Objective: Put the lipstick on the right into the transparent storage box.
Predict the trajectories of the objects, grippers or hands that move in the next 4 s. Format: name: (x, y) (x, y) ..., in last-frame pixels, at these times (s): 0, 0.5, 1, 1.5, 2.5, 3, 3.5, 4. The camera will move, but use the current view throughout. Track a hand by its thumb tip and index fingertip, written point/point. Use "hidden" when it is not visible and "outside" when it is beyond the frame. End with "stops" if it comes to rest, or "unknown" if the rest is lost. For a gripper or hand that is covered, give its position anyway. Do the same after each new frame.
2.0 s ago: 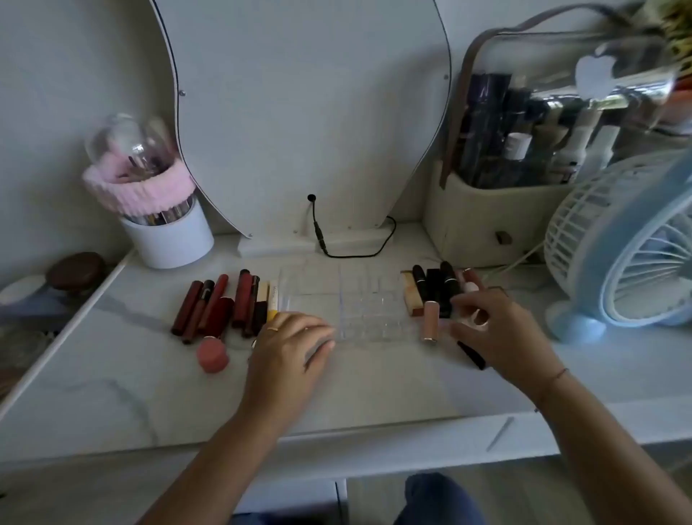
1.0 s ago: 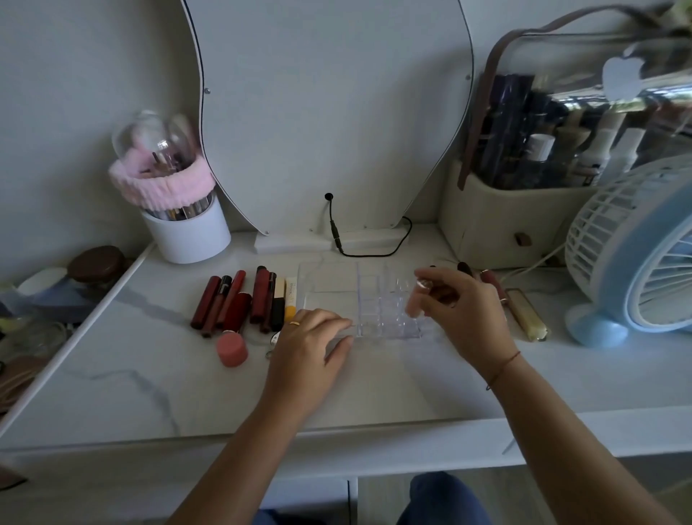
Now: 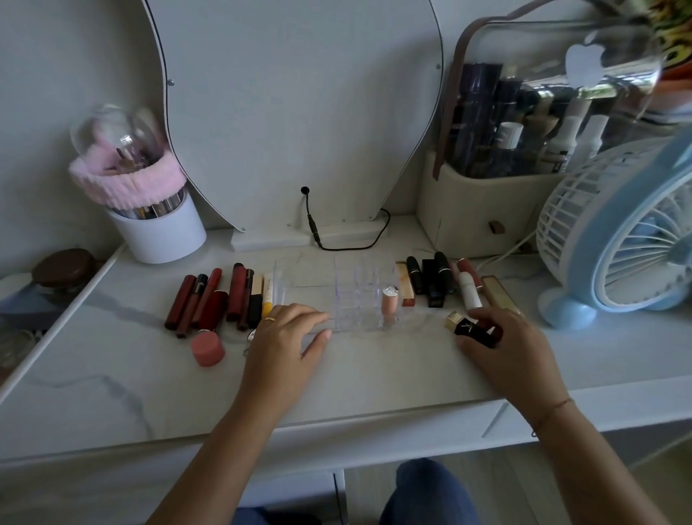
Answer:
black and gold square lipstick: (471, 330) (405, 277) (367, 298) stops
black bullet lipstick: (443, 270) (443, 270) (443, 270) (440, 267) (436, 263) (351, 267) (346, 298) (346, 299)
right hand: (462, 336)/(468, 309) (401, 282)/(403, 261) (362, 291)/(358, 271) (416, 247)/(413, 233) (433, 265)/(439, 247) (351, 262)/(347, 243) (343, 291)/(337, 271) (459, 263)/(465, 253)

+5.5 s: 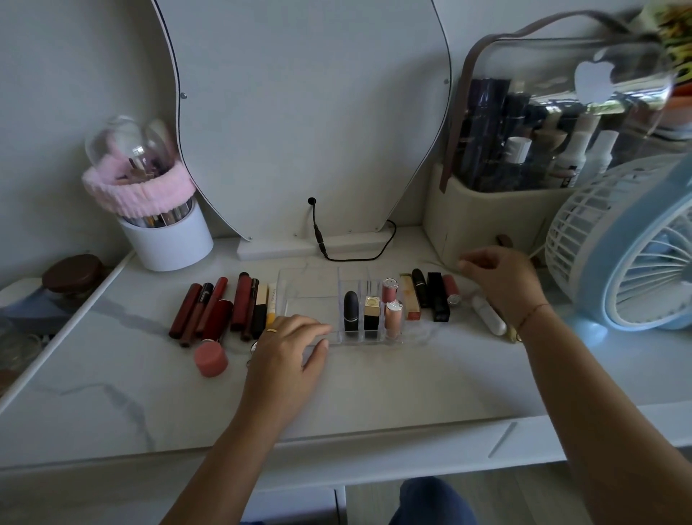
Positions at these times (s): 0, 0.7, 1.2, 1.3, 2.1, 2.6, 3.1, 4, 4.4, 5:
pink lipstick with silver top: (451, 289) (452, 272) (368, 264) (368, 265) (367, 289) stops
white lip balm tube: (489, 315) (489, 315) hidden hidden hidden (487, 323) (421, 244) (352, 286) stops
black rectangular lipstick: (438, 297) (438, 297) (438, 297) (438, 297) (438, 297) (438, 297) (438, 297) (438, 297) (431, 298) (394, 231)
right hand: (458, 260)/(457, 253) (446, 258)/(448, 267) (364, 266)/(366, 256) (363, 269)/(368, 259) (367, 281)/(367, 271) (471, 303)/(475, 292) (418, 227)/(419, 214) (382, 249)/(380, 238) (416, 278)/(427, 279) (403, 214)/(402, 195)

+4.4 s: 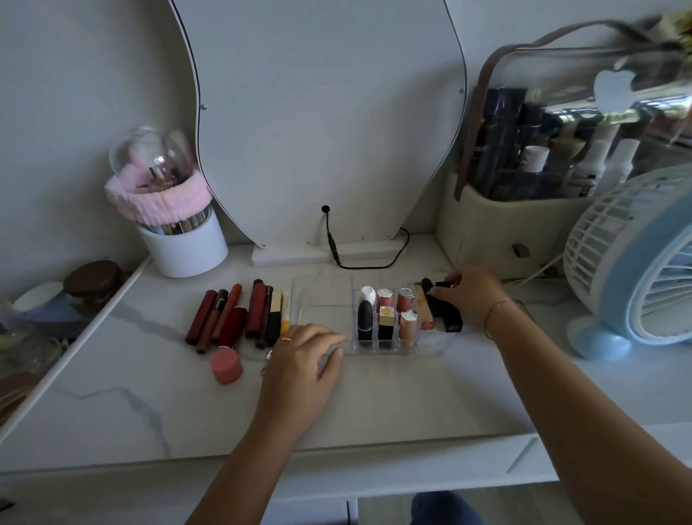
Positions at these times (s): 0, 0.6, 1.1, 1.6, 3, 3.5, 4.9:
black rectangular lipstick: (449, 308) (413, 241) (366, 271) (371, 276) stops
beige-gold rectangular lipstick: (423, 306) (423, 306) (423, 306) (423, 306) (432, 288) (415, 236) (390, 276)
right hand: (431, 287)/(442, 288) (419, 223)/(418, 205) (369, 270)/(364, 255) (433, 269)/(435, 268) (420, 263)/(419, 262) (422, 218)/(419, 201) (435, 280)/(438, 272)

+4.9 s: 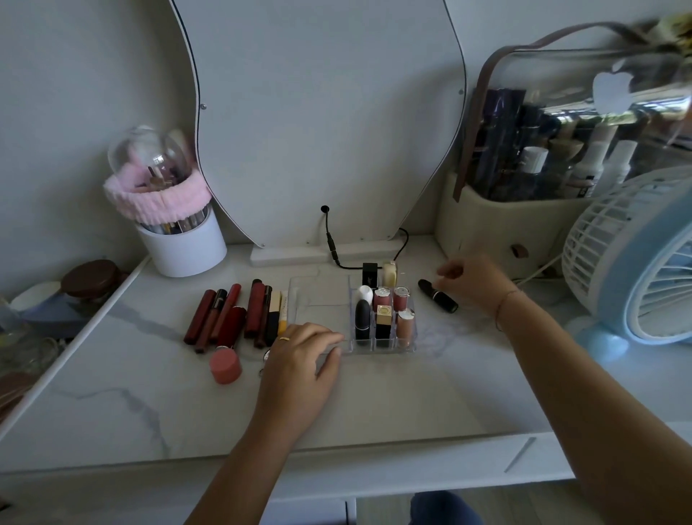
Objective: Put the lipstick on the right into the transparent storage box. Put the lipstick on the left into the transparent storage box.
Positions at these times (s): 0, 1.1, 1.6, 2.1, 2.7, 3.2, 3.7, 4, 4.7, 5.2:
black bullet lipstick: (438, 296) (354, 262) (355, 279) stops
dark red lip tint tube: (199, 316) (199, 316) (199, 316) (199, 316) (199, 316) (193, 319) (208, 263) (296, 262) (293, 290) (293, 290)
left hand: (335, 349)/(342, 338) (333, 350)/(342, 337) (335, 349)/(342, 337) (332, 349)/(341, 336) (181, 306)/(185, 297) (208, 310)/(193, 312) (211, 253)/(212, 246) (299, 255)/(296, 241) (295, 288)/(289, 266) (224, 303)/(213, 296)
right hand: (434, 281)/(437, 272) (355, 255)/(346, 239) (356, 262)/(349, 262) (362, 252)/(361, 244) (437, 317)/(428, 310) stops

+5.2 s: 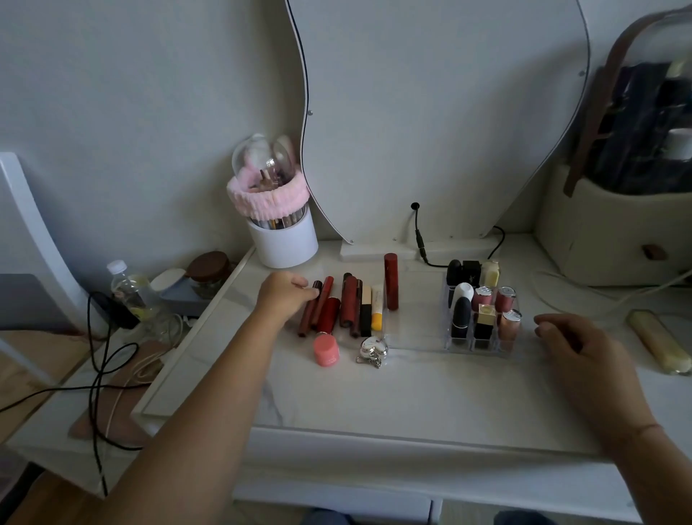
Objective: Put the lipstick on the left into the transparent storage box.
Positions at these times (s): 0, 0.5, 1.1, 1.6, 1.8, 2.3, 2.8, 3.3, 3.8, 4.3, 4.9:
lip gloss with black cap: (309, 310) (317, 255) (410, 258) (407, 272) stops
bright red lip tint tube: (322, 301) (322, 301) hidden hidden hidden (322, 301) (314, 279) (433, 217) (426, 237) (417, 273) (417, 274)
left hand: (319, 293)/(308, 286) (317, 233)/(320, 232) (414, 240)/(411, 228) (414, 260)/(409, 241) (408, 259)/(402, 240) (332, 285)/(323, 297) (314, 261)/(317, 261) (441, 197)/(438, 186) (433, 224)/(429, 213) (428, 265)/(422, 249) (406, 261)/(399, 233)

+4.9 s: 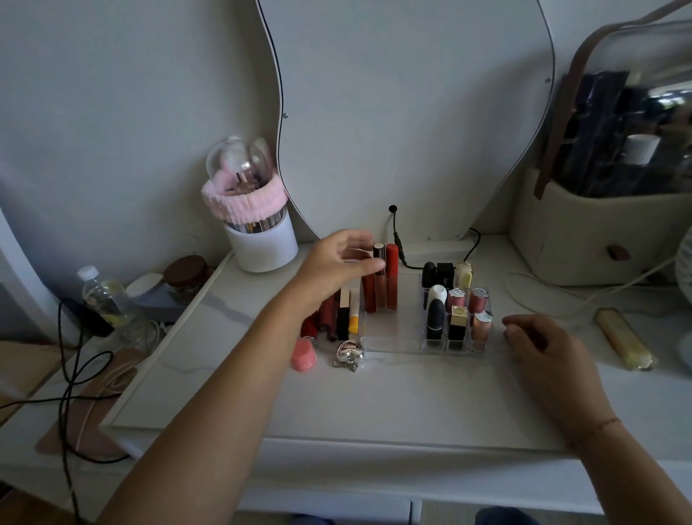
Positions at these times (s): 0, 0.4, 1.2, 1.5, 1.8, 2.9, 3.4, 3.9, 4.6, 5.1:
thick rose-red lip tint tube: (327, 305) (327, 305) (324, 289) (364, 221) (421, 232) (407, 283) stops
short burgundy lipstick: (309, 326) (309, 326) (309, 326) (309, 326) (309, 326) (309, 326) (309, 326) (309, 326) (306, 323) (300, 315)
left hand: (381, 264)/(375, 237) (320, 295)/(313, 291) (332, 275)/(329, 268) (360, 203)/(356, 183) (428, 220)/(423, 199) (416, 270)/(411, 250) (412, 271)/(410, 248) (327, 243)/(323, 243) (317, 306)/(316, 300) (303, 289)/(304, 283)
right hand: (513, 327)/(503, 320) (513, 328)/(504, 320) (513, 328)/(502, 319) (513, 327)/(503, 319) (512, 326)/(502, 320) (513, 328)/(502, 320) (512, 327)/(502, 320) (511, 328)/(500, 321) (457, 334)/(490, 279) (473, 312)/(478, 283)

